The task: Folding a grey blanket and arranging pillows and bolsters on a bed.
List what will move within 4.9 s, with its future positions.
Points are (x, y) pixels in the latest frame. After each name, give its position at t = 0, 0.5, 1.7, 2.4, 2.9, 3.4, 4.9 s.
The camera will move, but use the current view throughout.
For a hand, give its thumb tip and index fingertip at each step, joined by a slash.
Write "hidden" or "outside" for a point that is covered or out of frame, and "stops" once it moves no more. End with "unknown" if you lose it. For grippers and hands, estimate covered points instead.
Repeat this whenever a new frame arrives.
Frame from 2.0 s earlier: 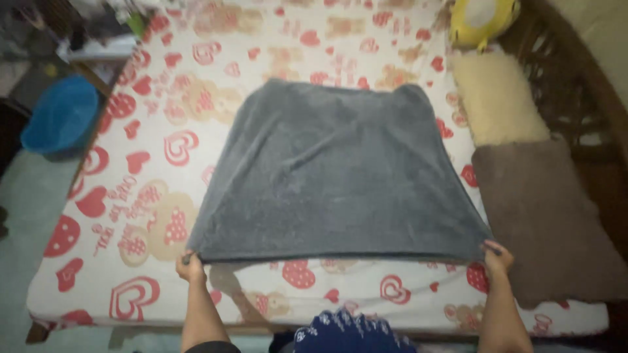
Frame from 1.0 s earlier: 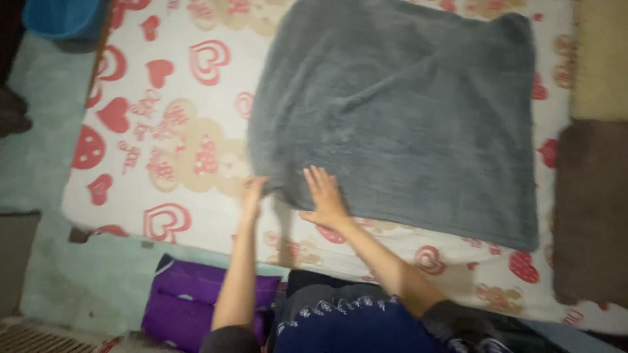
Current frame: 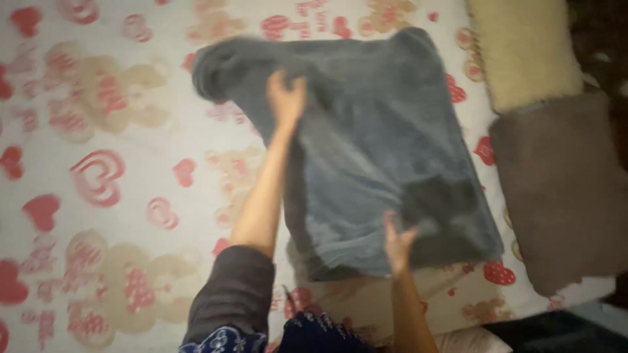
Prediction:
grey fleece blanket: (373, 152) (368, 134) (366, 145) outside (309, 187) (302, 130) (301, 124)
left hand: (299, 82)/(281, 72) (418, 165)/(418, 145) (194, 158)/(214, 150) outside (229, 282)/(221, 271) (175, 124)/(193, 120) (219, 168)/(240, 169)
right hand: (386, 215)/(400, 207) (456, 227)/(461, 226) (581, 193)/(561, 167) unknown

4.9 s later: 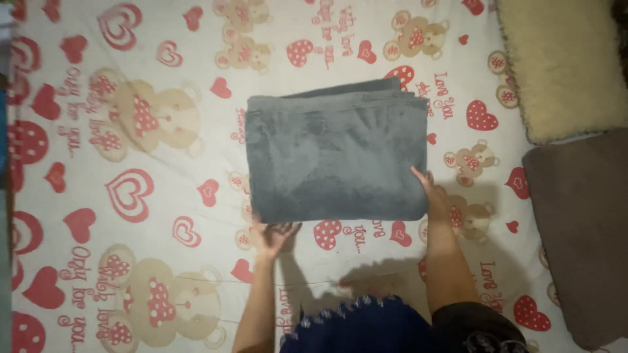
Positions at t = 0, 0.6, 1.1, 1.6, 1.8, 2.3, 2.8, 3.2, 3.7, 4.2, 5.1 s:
grey fleece blanket: (337, 155) (332, 250) (341, 270) (519, 279) outside outside hidden hidden hidden hidden hidden
left hand: (254, 209)/(275, 207) (255, 281)/(268, 267) (269, 285)/(284, 268) (422, 237)/(427, 224) (521, 134)/(526, 125) (583, 86)/(550, 80) (533, 151)/(520, 135) (451, 257)/(450, 246) outside outside outside
right hand: (414, 179)/(416, 173) (396, 299)/(389, 285) (414, 293)/(402, 288) (620, 322)/(588, 304) outside outside/(618, 96) (603, 140)/(610, 134) (548, 300)/(582, 289) outside outside outside

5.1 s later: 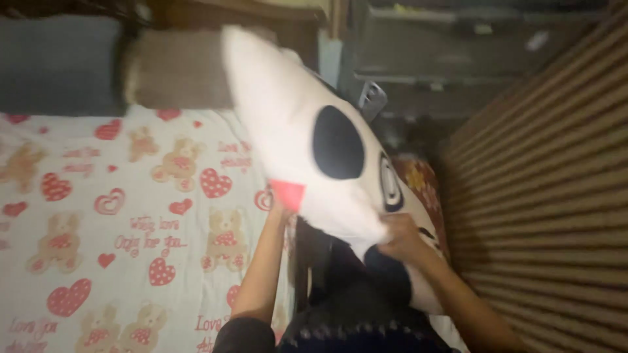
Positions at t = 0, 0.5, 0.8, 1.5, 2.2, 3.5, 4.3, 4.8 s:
white pillow with black circles: (324, 162) (252, 210) (256, 218) (258, 192) (276, 58) (225, 55) stops
cream teddy-bear print bolster: (462, 242) (462, 242) (462, 242) (462, 242) (462, 242) (462, 242) outside outside
left hand: (284, 172)/(292, 170) (201, 265)/(206, 259) (167, 265)/(146, 274) (147, 221)/(144, 232) (241, 84)/(212, 76) (372, 211)/(376, 210) (418, 282)/(418, 281) (396, 281)/(405, 268)
right hand: (377, 235)/(372, 225) (294, 252)/(281, 244) (288, 232)/(282, 221) (335, 156)/(337, 156) (343, 63)/(354, 77) (437, 296)/(438, 295) outside/(459, 352) outside

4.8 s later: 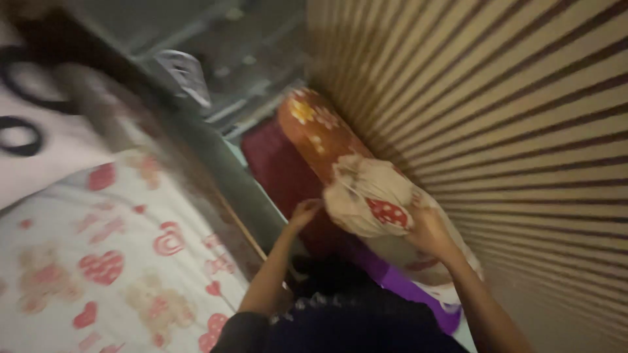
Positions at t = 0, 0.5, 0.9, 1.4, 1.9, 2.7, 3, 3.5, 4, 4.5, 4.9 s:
cream teddy-bear print bolster: (402, 224) outside outside (87, 262) (83, 272) outside outside (190, 339) stops
left hand: (323, 209)/(323, 196) outside outside (126, 336)/outside outside outside outside outside (242, 282)/(239, 272) (409, 245)/(409, 239) (434, 258)/(430, 254)

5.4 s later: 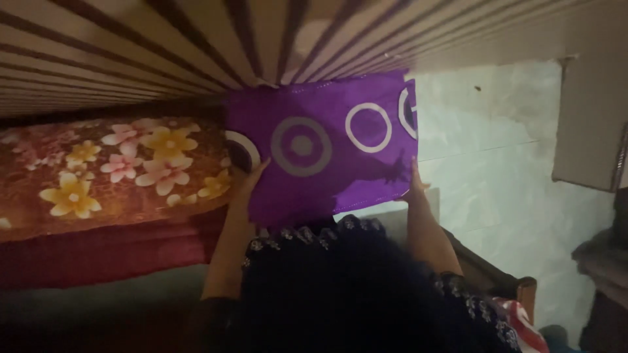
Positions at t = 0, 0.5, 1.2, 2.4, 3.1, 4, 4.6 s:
purple pillow with grey bullseye: (324, 147) (327, 155) outside outside outside outside outside
left hand: (255, 149)/(251, 157) (249, 155)/(246, 155) outside outside outside outside outside
right hand: (410, 162)/(411, 164) (393, 171)/(388, 172) (197, 274)/(224, 269) outside outside outside outside

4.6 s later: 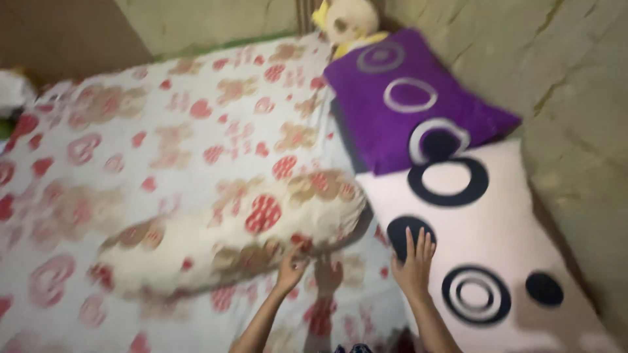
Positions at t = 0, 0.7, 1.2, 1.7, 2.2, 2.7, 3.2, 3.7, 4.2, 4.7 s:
left hand: (311, 258)/(303, 240) outside/(276, 351) outside outside outside outside outside outside outside outside
right hand: (397, 247)/(418, 225) outside/(407, 333) outside outside outside outside outside outside outside outside

